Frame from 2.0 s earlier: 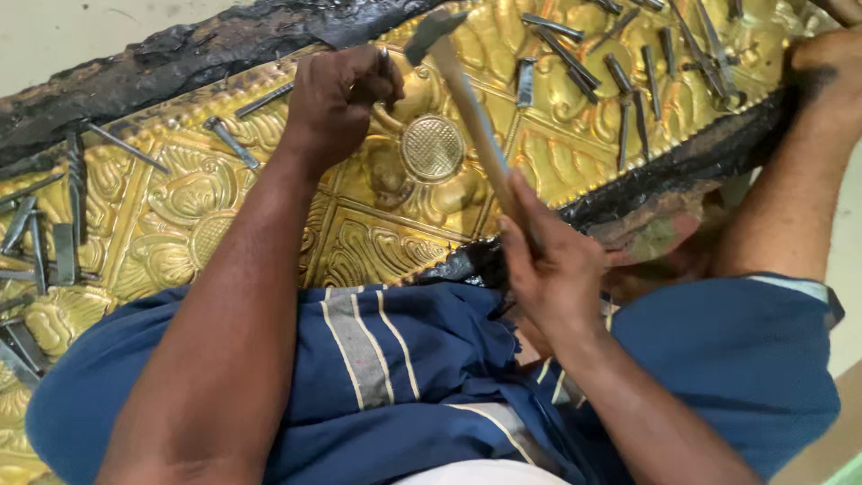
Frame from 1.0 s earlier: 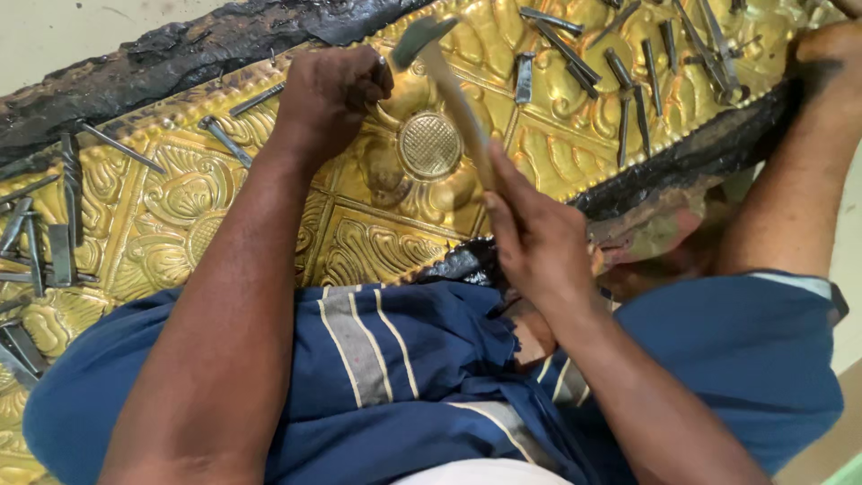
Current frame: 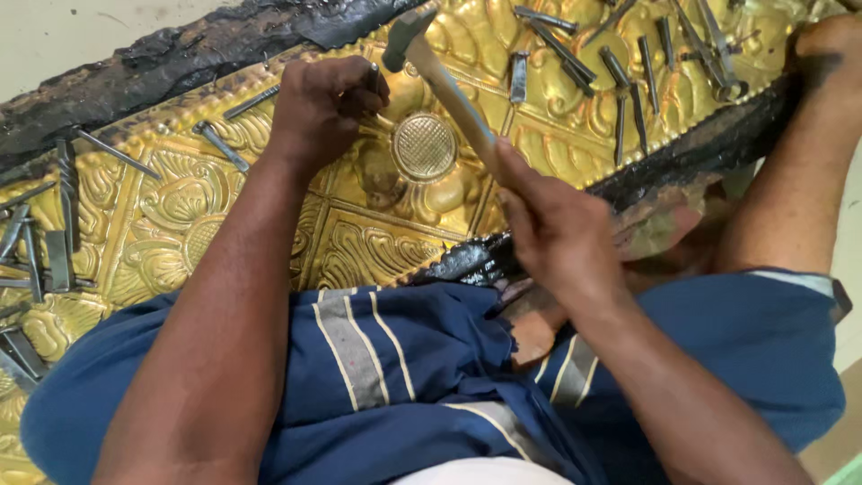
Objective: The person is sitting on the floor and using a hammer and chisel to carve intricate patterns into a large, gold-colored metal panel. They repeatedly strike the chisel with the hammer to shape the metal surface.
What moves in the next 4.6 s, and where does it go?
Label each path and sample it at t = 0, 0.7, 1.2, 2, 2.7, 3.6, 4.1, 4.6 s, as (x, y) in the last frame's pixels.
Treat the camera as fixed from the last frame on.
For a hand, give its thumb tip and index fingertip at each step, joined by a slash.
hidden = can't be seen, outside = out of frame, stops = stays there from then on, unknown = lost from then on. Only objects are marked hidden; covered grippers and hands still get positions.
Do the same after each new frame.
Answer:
wooden-handled hammer: (466, 117) (462, 124) (587, 118) (475, 126) (516, 125) (493, 142) (516, 151) (488, 130)
small steel chisel: (373, 77) (372, 77) (383, 84) (384, 78) (399, 80) (389, 70) (404, 77) (405, 80)
left hand: (373, 80)/(377, 87) (373, 88)/(379, 93) (375, 89)/(381, 92) (383, 93)/(389, 89) (395, 91)/(395, 90) (396, 75)/(388, 77) (401, 88)/(405, 93) (397, 89)/(408, 89)
right hand: (501, 193)/(505, 136) (500, 207)/(501, 151) (566, 214)/(601, 168) (512, 222)/(519, 175) (537, 211)/(555, 174) (519, 225)/(542, 185) (528, 221)/(548, 157) (527, 188)/(550, 125)

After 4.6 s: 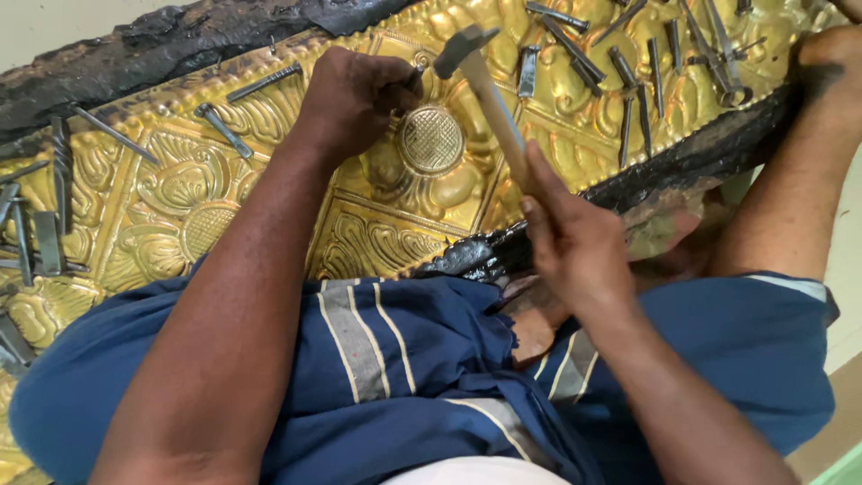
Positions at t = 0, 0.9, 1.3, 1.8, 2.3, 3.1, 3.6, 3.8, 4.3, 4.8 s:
wooden-handled hammer: (502, 128) (571, 126) (497, 152) (621, 114) (465, 118) (610, 115) (484, 115) (548, 119) (522, 107) (555, 130)
small steel chisel: (416, 75) (332, 13) (381, 60) (385, 60) (379, 57) (391, 58) (388, 65) (391, 68) (396, 68) (401, 75)
left hand: (407, 84)/(418, 85) (356, 29)/(351, 36) (369, 60)/(374, 71) (361, 69)/(377, 72) (362, 62)/(374, 69) (380, 74)/(386, 78) (383, 79)/(391, 79) (382, 89)/(388, 84) (380, 84)/(392, 85) (386, 93)/(396, 88)
right hand: (539, 188)/(565, 125) (556, 221)/(591, 157) (506, 237)/(528, 178) (543, 205)/(597, 153) (489, 200)/(500, 150) (573, 216)/(621, 165) (519, 201)/(532, 153) (550, 202)/(575, 169) (541, 199)/(562, 156) (553, 210)/(578, 182)

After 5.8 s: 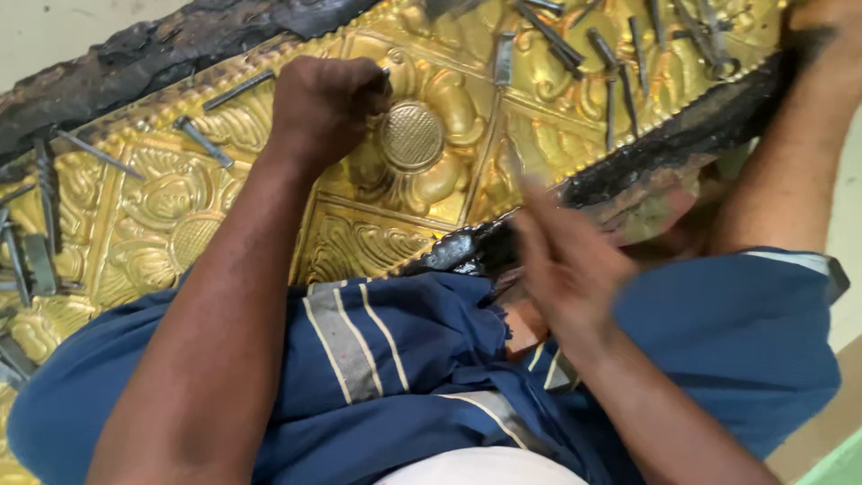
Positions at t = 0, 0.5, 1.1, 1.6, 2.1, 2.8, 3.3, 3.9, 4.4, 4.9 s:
wooden-handled hammer: (501, 135) (566, 102) (553, 99) (584, 114) (464, 120) (533, 100) (453, 112) (452, 115) (462, 132) (530, 124)
small steel chisel: (385, 79) (384, 63) (366, 56) (379, 78) (370, 78) (368, 59) (361, 62) (358, 65) (369, 67) (352, 63)
left hand: (382, 91)/(380, 90) (380, 88)/(376, 87) (369, 74)/(371, 71) (377, 88)/(379, 88) (364, 86)/(373, 86) (360, 84)/(370, 89) (353, 75)/(370, 76) (349, 79)/(365, 80) (343, 75)/(363, 76) (305, 20)/(312, 34)
right hand: (521, 217)/(534, 181) (544, 206)/(576, 171) (542, 202)/(571, 139) (529, 195)/(565, 124) (498, 199)/(501, 144) (532, 191)/(545, 147) (497, 207)/(506, 157) (493, 204)/(502, 157) (491, 213)/(497, 172) (510, 222)/(556, 169)

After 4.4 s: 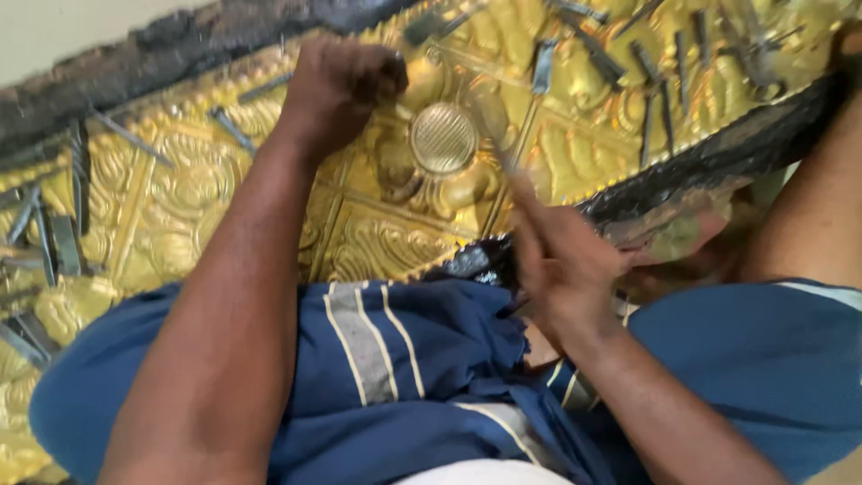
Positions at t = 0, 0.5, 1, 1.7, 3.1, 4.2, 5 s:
wooden-handled hammer: (493, 132) (563, 128) (516, 131) (555, 115) (473, 111) (537, 124) (516, 107)
small steel chisel: (400, 62) (384, 57) (367, 51) (378, 53) (375, 54) (384, 71) (393, 66)
left hand: (374, 69)/(394, 71) (341, 11)/(348, 26) (365, 53)/(370, 55) (368, 55)/(373, 65) (369, 63)/(376, 67) (374, 84)/(385, 84) (385, 87)/(388, 86)
right hand: (515, 215)/(526, 174) (535, 226)/(587, 174) (517, 211)/(545, 148) (508, 195)/(515, 126) (505, 187)/(511, 134) (529, 207)/(553, 161) (539, 210)/(561, 166)

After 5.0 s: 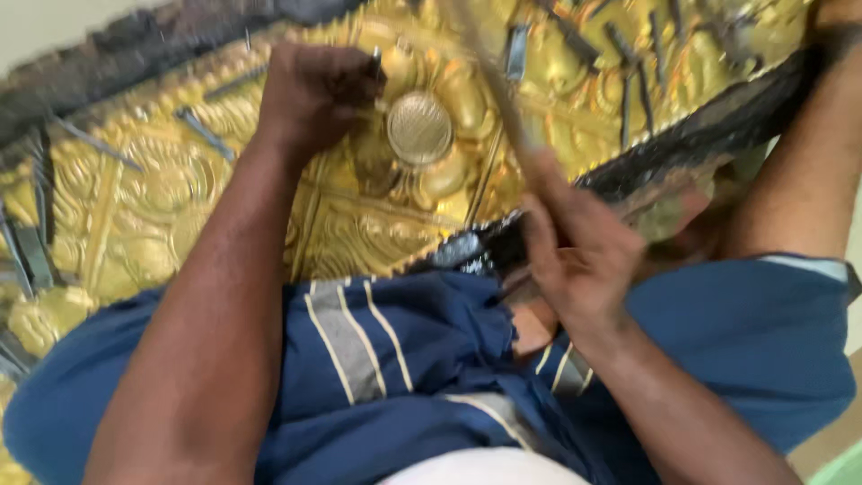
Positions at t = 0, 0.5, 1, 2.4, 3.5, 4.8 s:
wooden-handled hammer: (502, 97) (462, 117) (602, 102) (513, 123) (535, 196) (484, 68)
small steel chisel: (377, 61) (377, 64) (388, 58) (395, 78) (374, 16) (388, 38)
left hand: (370, 83)/(372, 82) (380, 83)/(386, 77) (378, 89)/(383, 76) (396, 75)/(393, 72) (377, 13)/(374, 11) (390, 37)/(387, 23)
right hand: (529, 200)/(549, 155) (504, 213)/(515, 158) (554, 212)/(593, 169) (544, 209)/(565, 172) (543, 248)/(542, 204) (544, 167)/(551, 102)

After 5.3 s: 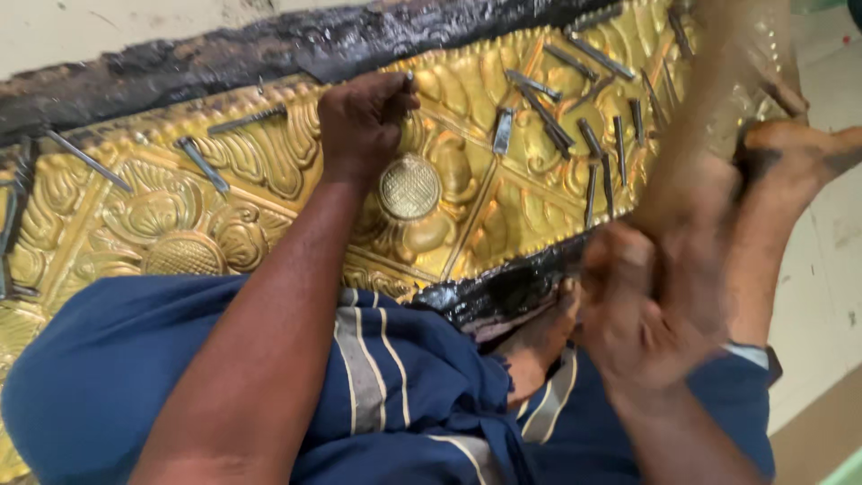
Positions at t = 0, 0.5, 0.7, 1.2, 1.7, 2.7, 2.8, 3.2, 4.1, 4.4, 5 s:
wooden-handled hammer: (698, 121) (521, 136) (590, 98) (535, 122) (596, 108) (492, 112) (559, 97) (675, 85) (579, 95) (678, 80) (533, 96)
small steel chisel: (408, 84) (408, 64) (408, 53) (408, 52) (394, 49) (397, 66) (401, 55) (406, 64) (404, 59) (411, 62) (406, 49)
left hand: (408, 78)/(412, 75) (409, 69)/(415, 73) (406, 63)/(411, 73) (410, 55)/(411, 67) (408, 59)/(393, 64) (397, 62)/(400, 71) (398, 62)/(401, 71) (398, 70)/(400, 77) (408, 63)/(395, 60) (398, 69)/(402, 70) (395, 68)/(399, 68)
right hand: (631, 245)/(683, 195) (542, 204)/(575, 141) (591, 219)/(637, 164) (541, 201)/(566, 143) (577, 206)/(618, 140) (534, 202)/(537, 151) (567, 196)/(586, 144) (599, 212)/(647, 159) (566, 193)/(611, 125) (609, 198)/(684, 145) (545, 181)/(573, 125)

